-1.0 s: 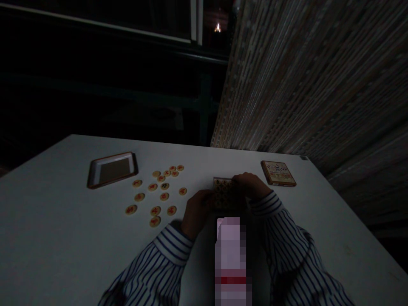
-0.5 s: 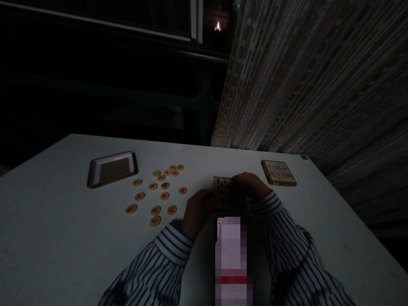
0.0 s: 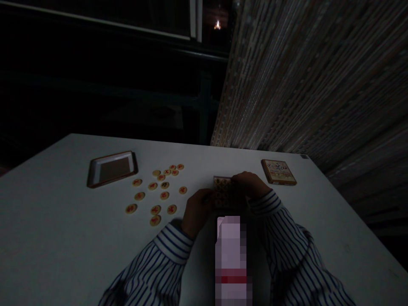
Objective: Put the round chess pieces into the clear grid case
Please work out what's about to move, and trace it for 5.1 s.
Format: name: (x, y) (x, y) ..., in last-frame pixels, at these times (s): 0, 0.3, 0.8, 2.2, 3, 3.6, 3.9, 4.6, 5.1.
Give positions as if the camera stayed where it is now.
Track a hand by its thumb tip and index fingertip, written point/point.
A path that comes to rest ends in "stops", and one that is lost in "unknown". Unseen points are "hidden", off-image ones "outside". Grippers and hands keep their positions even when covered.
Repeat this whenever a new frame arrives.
left hand: (214, 196)/(215, 193) (213, 196)/(216, 193) (213, 197)/(215, 193) (206, 193)/(208, 188) (151, 184)/(152, 178) (152, 193)/(157, 187) (153, 196)/(158, 188) (152, 192)/(156, 187) (154, 189)/(158, 180)
right hand: (236, 183)/(235, 183) (237, 182)/(235, 182) (242, 178)/(242, 177) (244, 174)/(244, 174) (221, 177)/(221, 176) (177, 187)/(176, 183) (165, 189)/(166, 184) (161, 188)/(166, 185) (161, 188)/(159, 182)

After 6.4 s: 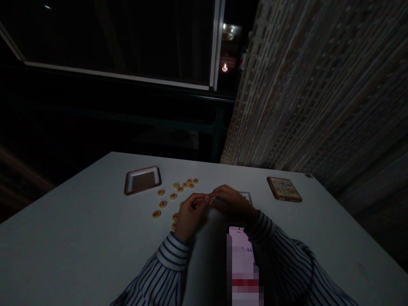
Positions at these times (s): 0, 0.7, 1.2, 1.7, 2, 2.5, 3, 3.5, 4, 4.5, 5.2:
round wooden chess piece with black character: (209, 200) (223, 198) (231, 195) (236, 192) (245, 189) (249, 193) (249, 195) (248, 195) hidden hidden hidden
left hand: (210, 199)/(209, 198) (221, 197)/(223, 195) (229, 195)/(230, 191) (232, 194)/(232, 191) (230, 201)/(232, 197) (229, 203)/(231, 199) stops
right hand: (212, 205)/(206, 198) (227, 203)/(222, 196) (232, 201)/(228, 192) (239, 197)/(236, 189) (248, 193)/(245, 186) (250, 195)/(248, 191) (250, 197)/(247, 193) stops

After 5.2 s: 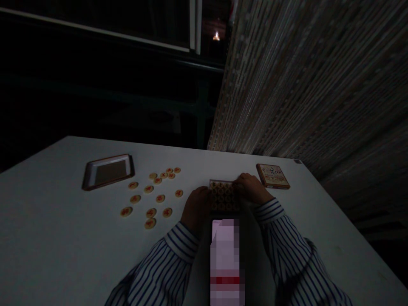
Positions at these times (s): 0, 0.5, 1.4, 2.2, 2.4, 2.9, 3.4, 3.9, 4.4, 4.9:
left hand: (211, 196)/(214, 193) (211, 195)/(214, 192) (211, 196)/(214, 193) (211, 195)/(214, 193) (212, 195)/(214, 193) (211, 211)/(214, 207) (213, 208)/(215, 208) (211, 210)/(212, 208) (209, 208)/(212, 205) (210, 210)/(211, 209)
right hand: (237, 188)/(233, 184) (234, 187)/(234, 184) (235, 188)/(233, 185) (235, 186)/(236, 183) (238, 184)/(238, 183) (243, 208)/(242, 196) (244, 202)/(242, 194) (234, 187)/(235, 185) stops

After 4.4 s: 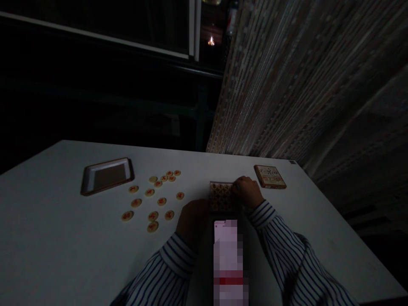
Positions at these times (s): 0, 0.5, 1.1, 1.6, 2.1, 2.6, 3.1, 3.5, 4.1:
left hand: (211, 209)/(213, 207) (212, 211)/(213, 210) (215, 211)/(215, 212) (215, 212)/(216, 210) (214, 213)/(215, 208) (213, 212)/(215, 207) (213, 212)/(215, 208) (206, 205)/(206, 196) (163, 207)/(162, 200)
right hand: (234, 187)/(235, 186) (234, 187)/(235, 187) (244, 200)/(242, 193) (242, 213)/(240, 200) (242, 213)/(238, 201) (242, 212)/(237, 201) (241, 212)/(237, 200) (241, 211)/(242, 197) (246, 208)/(244, 198)

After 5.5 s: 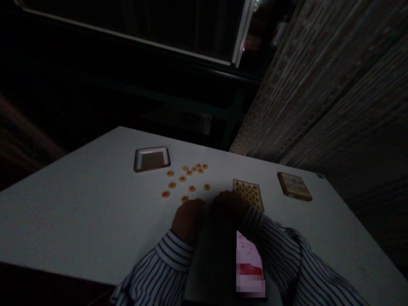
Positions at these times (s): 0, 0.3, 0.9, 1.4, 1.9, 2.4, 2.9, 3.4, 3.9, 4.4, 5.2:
round wooden chess piece with red character: hidden hidden hidden (236, 190) (245, 197) hidden hidden hidden hidden hidden hidden
left hand: (202, 211)/(205, 204) (205, 207)/(206, 199) (228, 199)/(226, 190) (240, 193)/(235, 186) (246, 195)/(242, 193) (249, 197)/(247, 194) (250, 198)/(252, 197) (239, 192)/(238, 191) stops
right hand: (216, 206)/(218, 205) (217, 205)/(216, 203) (235, 208)/(232, 195) (258, 201)/(255, 193) (262, 201)/(257, 195) (256, 203)/(251, 198) (254, 205)/(252, 198) (261, 204)/(258, 197) (265, 205)/(263, 200) (262, 209)/(260, 202) (261, 209)/(260, 202)

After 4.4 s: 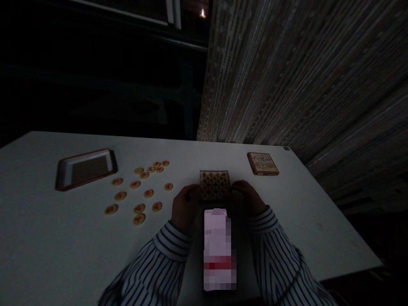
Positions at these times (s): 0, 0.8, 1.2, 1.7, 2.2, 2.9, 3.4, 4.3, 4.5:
right hand: (231, 197)/(229, 190) (231, 197)/(229, 190) (230, 196)/(228, 191) (230, 197)/(229, 192) (230, 197)/(228, 192) (230, 196)/(228, 192) (230, 196)/(228, 191) (233, 195)/(231, 188) (240, 187)/(236, 183)

